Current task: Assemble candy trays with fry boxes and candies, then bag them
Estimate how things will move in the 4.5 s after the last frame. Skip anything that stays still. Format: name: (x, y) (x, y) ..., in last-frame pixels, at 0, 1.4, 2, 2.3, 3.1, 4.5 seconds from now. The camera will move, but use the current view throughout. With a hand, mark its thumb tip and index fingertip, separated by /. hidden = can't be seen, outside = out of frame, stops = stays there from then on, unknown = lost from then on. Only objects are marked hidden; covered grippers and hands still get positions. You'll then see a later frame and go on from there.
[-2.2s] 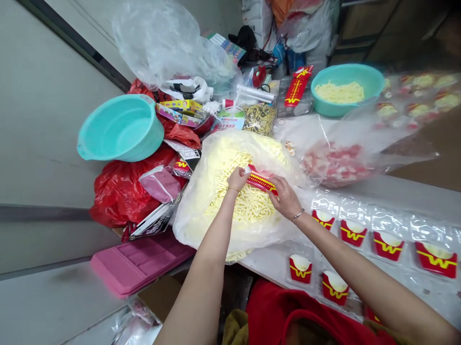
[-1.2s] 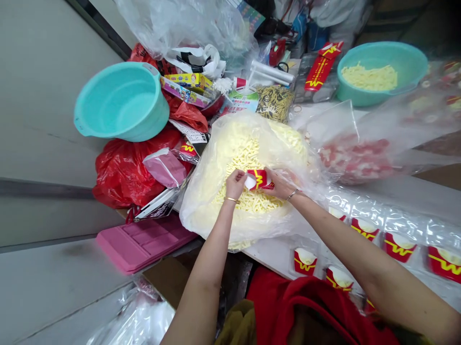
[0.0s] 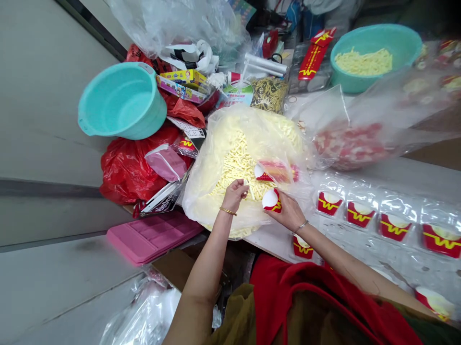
red fry box with yellow W: (272, 200) (265, 196) (263, 192) stops
left hand: (249, 186)/(246, 185) (240, 178)/(236, 183) (257, 197)/(255, 197) (257, 194)/(255, 196) (237, 175)/(240, 169) (261, 185)/(264, 186)
right hand: (266, 210)/(273, 190) (262, 204)/(268, 184) (258, 201)/(263, 182) (259, 201)/(264, 182) stops

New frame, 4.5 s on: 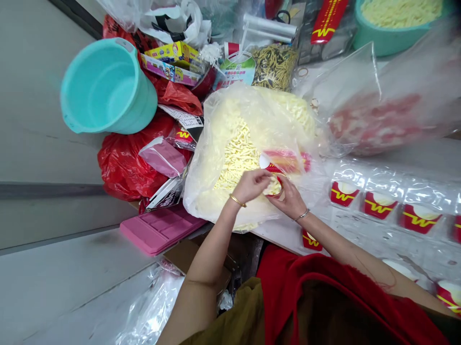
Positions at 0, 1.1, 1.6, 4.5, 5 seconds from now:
red fry box with yellow W: (273, 186) (294, 213) (394, 240) hidden hidden
left hand: (268, 179)/(271, 181) (297, 217)/(294, 207) (403, 263)/(399, 255) (311, 239)/(314, 227) (274, 198)/(273, 190)
right hand: (269, 196)/(275, 176) (290, 218)/(292, 200) (392, 249)/(394, 231) unknown

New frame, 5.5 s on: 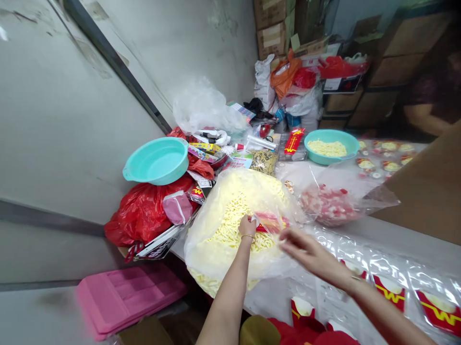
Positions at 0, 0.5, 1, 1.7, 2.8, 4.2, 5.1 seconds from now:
stack of red fry boxes: (271, 223) (263, 222) (257, 217) (260, 215) stops
red fry box with yellow W: hidden (254, 222) (243, 223) (291, 239) (266, 245) (270, 248) (274, 249)
left hand: (254, 221)/(253, 220) (249, 219)/(247, 221) (237, 222)/(234, 225) (267, 239)/(271, 233) (265, 242)/(263, 242) stops
right hand: (279, 251)/(276, 247) (267, 232)/(265, 211) (266, 222)/(267, 208) (286, 246)/(293, 226) (263, 253)/(264, 234) (267, 258)/(271, 236) (271, 259)/(275, 238)

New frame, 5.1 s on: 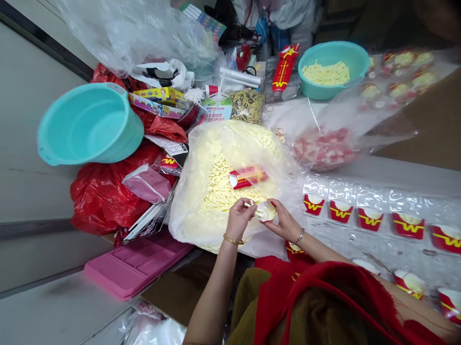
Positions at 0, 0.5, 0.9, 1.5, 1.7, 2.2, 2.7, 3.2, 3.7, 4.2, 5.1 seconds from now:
left hand: (257, 206)/(252, 206) (255, 205)/(251, 205) (261, 211)/(258, 211) (262, 212)/(267, 207) (250, 207)/(255, 201) (243, 202)/(241, 202) (239, 206)/(237, 207) (250, 208)/(246, 209) (266, 217)/(268, 223) (242, 200)/(236, 198) (238, 202)/(236, 201)
right hand: (264, 222)/(267, 201) (266, 224)/(269, 202) (263, 224)/(265, 202) (269, 224)/(269, 204) (269, 222)/(270, 202) (263, 220)/(265, 199) (260, 220)/(262, 199) (255, 219)/(255, 198) (265, 220)/(261, 206) (264, 221)/(267, 201) (262, 221)/(265, 201)

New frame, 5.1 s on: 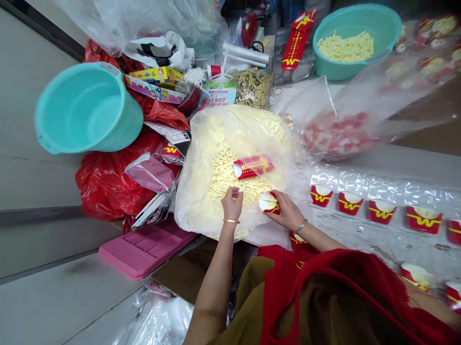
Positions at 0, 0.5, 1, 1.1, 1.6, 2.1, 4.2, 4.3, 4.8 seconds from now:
red fry box with yellow W: (269, 202) (276, 208) (291, 244) (304, 248) (437, 276) outside outside hidden hidden
left hand: (242, 192)/(240, 191) (280, 214)/(281, 211) (287, 236)/(291, 228) (295, 242)/(300, 230) (364, 253)/(364, 245) outside (307, 223)/(301, 212) (267, 202)/(261, 193) (244, 178)/(243, 179)
right hand: (267, 212)/(270, 192) (276, 211)/(272, 195) (282, 230)/(280, 216) (288, 232)/(288, 217) (349, 239)/(356, 225) outside unknown

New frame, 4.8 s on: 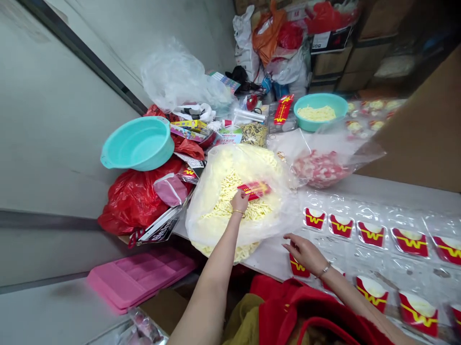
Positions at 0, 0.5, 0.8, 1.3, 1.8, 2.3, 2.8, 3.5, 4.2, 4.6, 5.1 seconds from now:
stack of red fry boxes: (254, 191) (260, 201) (268, 199) (270, 202) stops
red fry box with yellow W: hidden (251, 199) (254, 194) (250, 197) (250, 199) (254, 165) (260, 149) (256, 169) (256, 216) (256, 224) (256, 228)
large clear bag of yellow candy fries: (239, 201) (239, 201) (239, 201) (239, 201) (237, 198) (236, 195) (238, 191) stops
left hand: (247, 195)/(246, 196) (254, 203)/(253, 205) (255, 196)/(255, 199) (247, 196)/(247, 198) (217, 169)/(215, 162) (228, 172)/(230, 172) (232, 166)/(223, 162) (241, 211)/(243, 200) (225, 201)/(226, 202) (227, 205)/(228, 205) (231, 211)/(230, 208)
right hand: (286, 244)/(283, 239) (259, 206)/(260, 185) (253, 202)/(253, 185) (246, 202)/(247, 184) (247, 205)/(250, 189) (247, 172)/(261, 152) (251, 156)/(267, 136) (249, 177)/(260, 157) (253, 227)/(258, 205) (252, 235)/(257, 213) (252, 239)/(256, 216)

